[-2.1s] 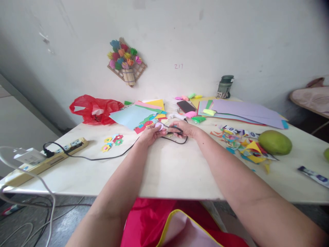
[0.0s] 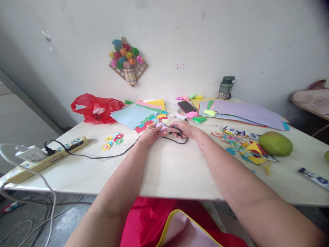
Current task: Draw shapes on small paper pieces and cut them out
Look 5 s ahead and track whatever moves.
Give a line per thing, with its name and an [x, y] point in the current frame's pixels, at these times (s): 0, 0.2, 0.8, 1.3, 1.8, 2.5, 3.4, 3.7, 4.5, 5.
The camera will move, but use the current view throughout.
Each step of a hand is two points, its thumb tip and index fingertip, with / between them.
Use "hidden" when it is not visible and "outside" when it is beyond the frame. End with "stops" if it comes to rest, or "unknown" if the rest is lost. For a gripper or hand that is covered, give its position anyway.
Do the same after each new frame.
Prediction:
black-handled scissors: [172, 128] [172, 128] [172, 128] [172, 129] [173, 127] [181, 120] [194, 121] [195, 123] [197, 121] [194, 126]
right hand: [168, 128]/[169, 130] [168, 129]/[169, 130] [168, 129]/[168, 130] [168, 130]/[169, 131] [170, 129]/[170, 129] [176, 121]/[182, 124] [195, 124]/[196, 122] [197, 124]/[198, 122] [198, 122]/[199, 119] [191, 121]/[194, 119]

